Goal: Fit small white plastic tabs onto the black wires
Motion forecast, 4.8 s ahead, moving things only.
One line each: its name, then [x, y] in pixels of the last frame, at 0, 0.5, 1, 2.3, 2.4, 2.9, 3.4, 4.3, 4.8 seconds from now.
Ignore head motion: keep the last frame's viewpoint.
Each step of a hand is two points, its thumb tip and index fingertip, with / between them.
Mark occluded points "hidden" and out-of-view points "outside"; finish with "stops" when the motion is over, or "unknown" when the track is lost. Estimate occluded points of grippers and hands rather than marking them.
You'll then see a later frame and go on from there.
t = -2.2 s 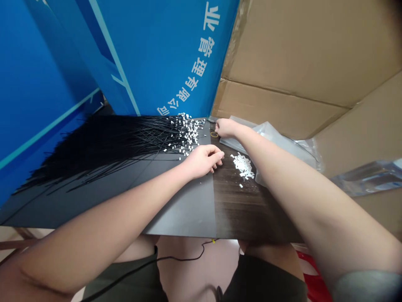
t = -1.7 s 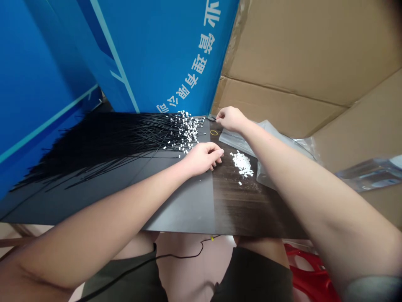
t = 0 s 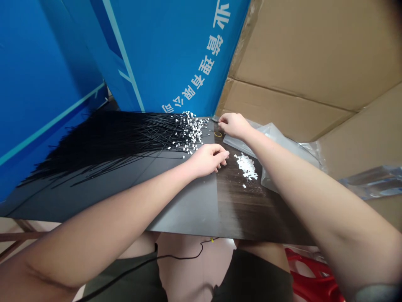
thin black wire: hidden [251, 84] hidden [263, 211] [264, 213] [257, 205] [250, 198] stops
small white plastic tab: [228, 153] [219, 141] [209, 128] [217, 137] [219, 138] [220, 139] [217, 136] [219, 139] [218, 139]
left hand: [228, 154]/[227, 161] [220, 143]/[219, 146] [210, 129]/[209, 132] [219, 140]/[219, 140] [220, 140]/[219, 141] [224, 142]/[218, 144] [218, 136]/[214, 137] [220, 140]/[217, 140] [219, 139]/[217, 140]
right hand: [222, 124]/[218, 126] [295, 26]/[284, 34] unknown

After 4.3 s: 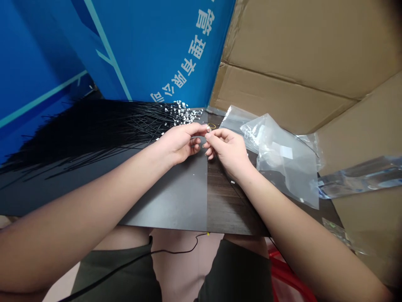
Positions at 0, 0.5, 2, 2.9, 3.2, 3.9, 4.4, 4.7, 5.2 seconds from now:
left hand: [209, 129]/[206, 130] [209, 129]/[206, 130] [209, 129]/[205, 136] [218, 129]/[209, 137] [217, 130]/[210, 134] [207, 129]/[202, 130] stops
right hand: [205, 134]/[207, 138] [207, 133]/[209, 137] [210, 131]/[211, 133] [213, 131]/[215, 133] [211, 130]/[215, 131] [204, 136]/[205, 138] stops

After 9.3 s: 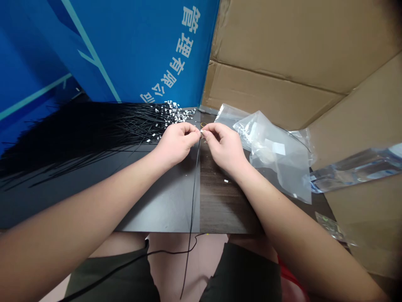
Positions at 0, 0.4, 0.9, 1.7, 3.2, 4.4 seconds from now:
thin black wire: [193, 201] [188, 201] [192, 202] [183, 200] [186, 203] [165, 195]

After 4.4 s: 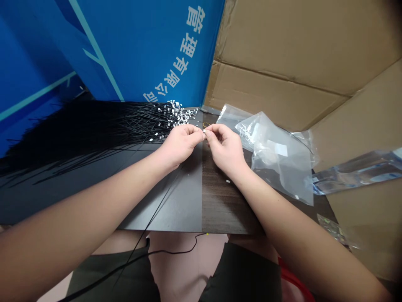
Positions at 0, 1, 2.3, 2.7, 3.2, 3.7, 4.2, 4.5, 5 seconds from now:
thin black wire: [167, 194] [169, 193] [165, 194] [176, 197] [178, 196] [180, 196] stops

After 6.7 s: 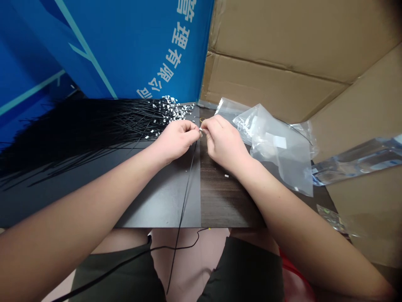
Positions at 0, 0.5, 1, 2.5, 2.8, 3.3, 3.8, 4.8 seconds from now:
thin black wire: [185, 198] [180, 214] hidden hidden hidden hidden hidden hidden
thin black wire: hidden hidden hidden [326, 111] [282, 131] [236, 194] [236, 189] [235, 189]
left hand: [199, 136]/[197, 139] [207, 131]/[197, 137] [170, 101]/[169, 96] [222, 140]/[223, 140] [223, 141]/[222, 143] [208, 115]/[199, 111] [205, 124]/[198, 120] [202, 116]/[198, 121]
right hand: [209, 133]/[200, 134] [211, 120]/[210, 117] [239, 106]/[237, 110] outside [335, 24]/[313, 27] [208, 108]/[214, 109] [204, 125]/[203, 126] [202, 122]/[203, 125]

